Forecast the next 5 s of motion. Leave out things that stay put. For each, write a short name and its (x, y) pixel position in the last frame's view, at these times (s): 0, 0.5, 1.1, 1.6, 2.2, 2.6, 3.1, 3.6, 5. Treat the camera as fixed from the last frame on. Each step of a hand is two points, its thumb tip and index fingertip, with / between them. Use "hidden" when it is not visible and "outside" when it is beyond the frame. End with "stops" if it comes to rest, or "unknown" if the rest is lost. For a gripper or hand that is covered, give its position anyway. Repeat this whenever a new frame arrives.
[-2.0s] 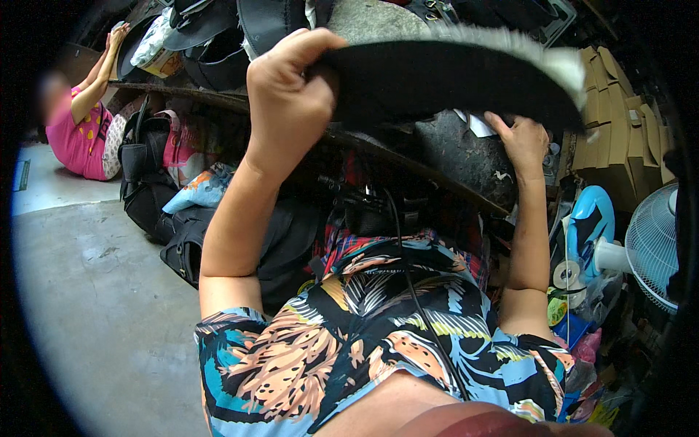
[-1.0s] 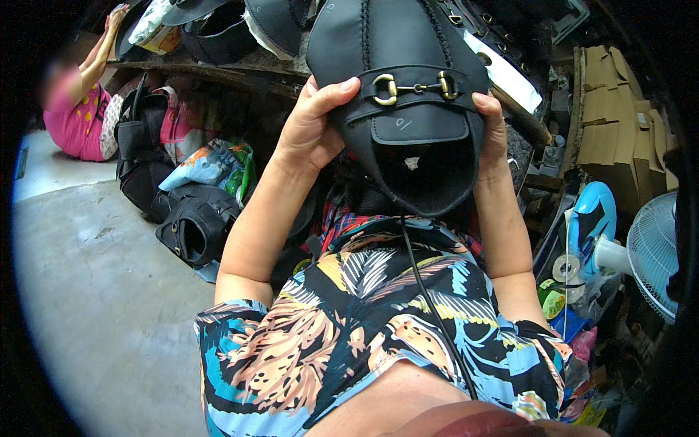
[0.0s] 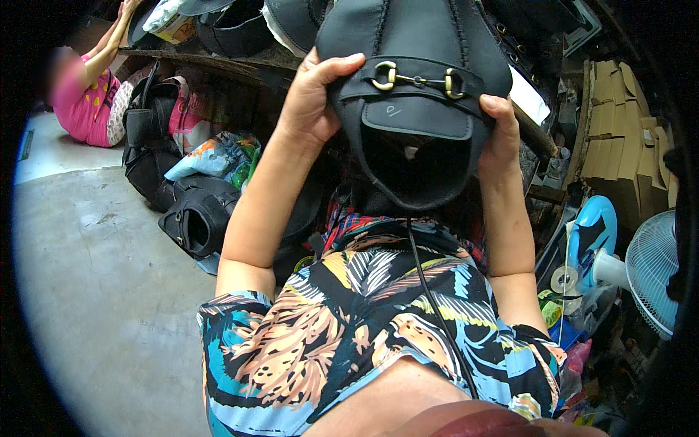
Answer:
black loafer upper with brass horsebit: (415, 93) (440, 89) (444, 79) (414, 69) (413, 59) (414, 44) (436, 16) (205, 173) (193, 220)
left hand: (358, 56)/(358, 38) (374, 46)/(409, 48) (380, 48)/(392, 29) (367, 59)/(370, 42) (367, 45)/(369, 23) (372, 27)/(377, 21) (328, 57)/(352, 40) (167, 207)/(161, 198) (312, 111)/(305, 79)
right hand: (482, 99)/(460, 74) (491, 80)/(443, 70) (515, 79)/(479, 58) (474, 72)/(464, 51) (472, 79)/(476, 50) (433, 161)/(449, 93) (479, 128)/(505, 108) (290, 168)/(240, 165) (583, 50)/(593, 34)

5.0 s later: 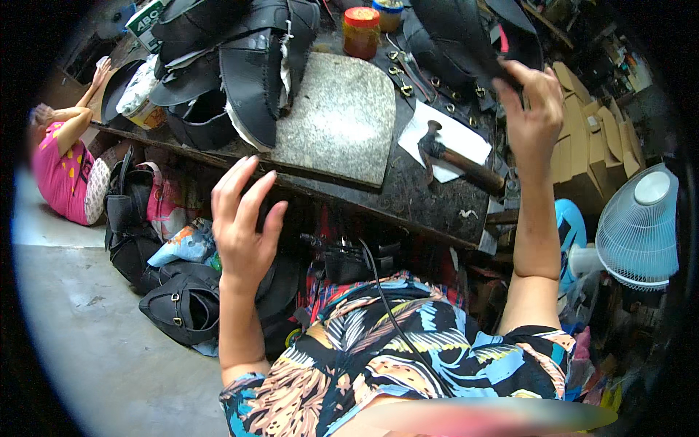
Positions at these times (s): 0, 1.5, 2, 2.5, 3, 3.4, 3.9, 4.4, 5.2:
black leather loafer upper: (470, 33) (363, 147) stops
black strap with brass horsebit: hidden hidden hidden (478, 105) (453, 127) (403, 150) (390, 160) (380, 169) (416, 125)
left hand: (281, 200)/(272, 173) (317, 141)/(314, 126) (314, 140)/(312, 127) (313, 141)/(311, 127) (331, 138)/(320, 109) (372, 142)/(373, 128) (339, 154)/(352, 141) (340, 162)/(351, 152) (286, 168)/(297, 162)
right hand: (498, 83)/(504, 65) (423, 81)/(427, 80) (451, 80)/(444, 73) (465, 128)/(472, 116) (461, 140)/(456, 125) (440, 158)/(422, 138) (441, 154)/(430, 129) (428, 153)/(418, 122) (423, 119)/(414, 117)

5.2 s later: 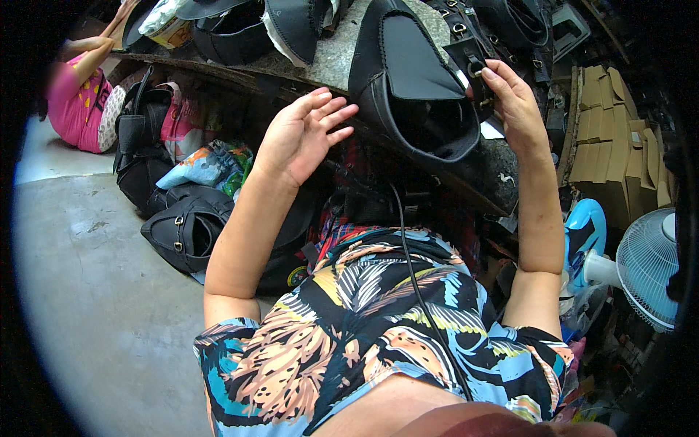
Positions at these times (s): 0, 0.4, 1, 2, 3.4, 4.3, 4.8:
black leather loafer upper: (410, 85) (406, 86) (427, 88) (433, 97) (431, 102) (424, 91) (419, 95)
black strap with brass horsebit: (476, 74) (479, 80) (488, 88) (472, 105) (461, 104) (453, 99) (429, 97)
left hand: (320, 91)/(333, 87) (335, 83)/(350, 89) (413, 52)/(423, 55) (426, 65)/(435, 64) (438, 96)/(434, 76) (434, 122)/(429, 80) (424, 117)/(416, 76)
right hand: (485, 70)/(475, 65) (489, 76)/(478, 70) (499, 77)/(492, 82) (471, 87)/(471, 103) (449, 114)/(471, 112) (435, 111)/(453, 112) (421, 98)/(442, 107)

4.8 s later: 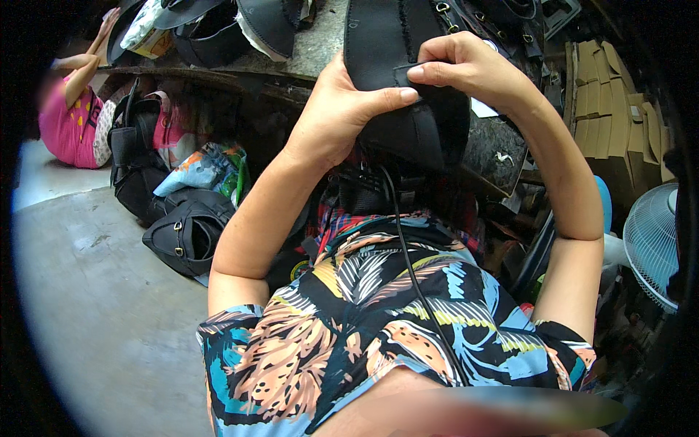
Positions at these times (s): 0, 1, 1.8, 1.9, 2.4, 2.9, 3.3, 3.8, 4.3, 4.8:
black leather loafer upper: (402, 74) (415, 55) (418, 90) (419, 89) (410, 94) (428, 83) (418, 82) (414, 87) stops
black strap with brass horsebit: (415, 76) (413, 35) (393, 84) (393, 84) (392, 106) (409, 90) (404, 98) (407, 92) stops
left hand: (411, 97)/(399, 56) (338, 28)/(356, 20) (386, 87)/(386, 72) (385, 82)/(385, 68) (390, 96)/(384, 91) (409, 81)/(406, 74) (406, 91)/(401, 85) (411, 84)/(407, 82) (402, 78)/(395, 75) (410, 83)/(401, 77)
right hand: (407, 79)/(430, 87) (512, 92)/(455, 54) (445, 115)/(459, 67) (448, 117)/(456, 67) (432, 115)/(438, 67) (451, 109)/(458, 52) (438, 103)/(449, 61) (434, 106)/(443, 66) (440, 105)/(437, 63) (454, 91)/(445, 62)

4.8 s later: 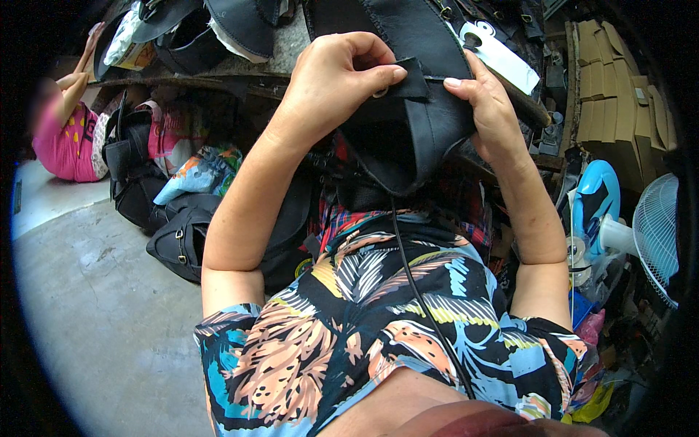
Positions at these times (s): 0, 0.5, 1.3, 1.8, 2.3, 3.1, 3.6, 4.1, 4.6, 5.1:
black leather loafer upper: (402, 79) (400, 77) (397, 77) (396, 76) (394, 73) (385, 68) stops
black strap with brass horsebit: (395, 83) (393, 83) (396, 86) (391, 84) (391, 77) (382, 72) (379, 72) (385, 73) (388, 76) (384, 70)
left hand: (399, 74)/(390, 68) (400, 72)/(392, 67) (398, 76)/(386, 72) (400, 73)/(386, 70) (399, 64)/(391, 54) (388, 57)/(381, 50) (384, 54)/(380, 48) (387, 55)/(377, 47) (382, 60)/(372, 54) (375, 89)/(384, 66)
right hand: (448, 80)/(437, 48) (442, 81)/(431, 51) (438, 81)/(427, 53) (438, 78)/(428, 51) (436, 71)/(425, 43) (425, 68)/(416, 40) (421, 67)/(415, 40) (420, 67)/(412, 40) stops

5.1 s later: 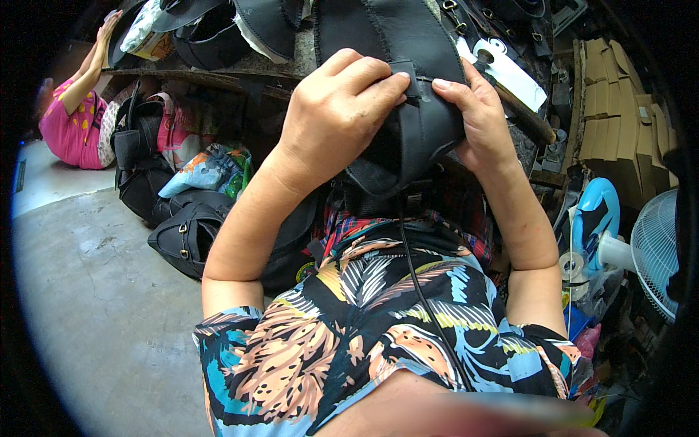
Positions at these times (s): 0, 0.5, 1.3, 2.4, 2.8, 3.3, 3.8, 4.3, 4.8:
black leather loafer upper: (398, 81) (394, 82) (397, 85) (396, 91) (392, 101) (401, 81) (413, 83) (409, 91) (404, 96)
black strap with brass horsebit: (402, 81) (400, 79) (407, 86) (404, 91) (398, 87) (391, 83) (415, 74) (413, 88) (394, 90)
left hand: (392, 98)/(403, 77) (395, 98)/(401, 81) (390, 116)/(412, 89) (404, 91)/(401, 77) (412, 98)/(404, 91) (334, 69)/(322, 39) (354, 69)/(354, 56) (348, 72)/(358, 50) (340, 72)/(353, 43)
right hand: (436, 81)/(426, 55) (431, 85)/(423, 56) (437, 89)/(426, 63) (420, 115)/(423, 70) (418, 114)/(413, 93) (466, 79)/(455, 53) (477, 77)/(462, 64) (481, 85)/(469, 73) (468, 88)/(450, 75)

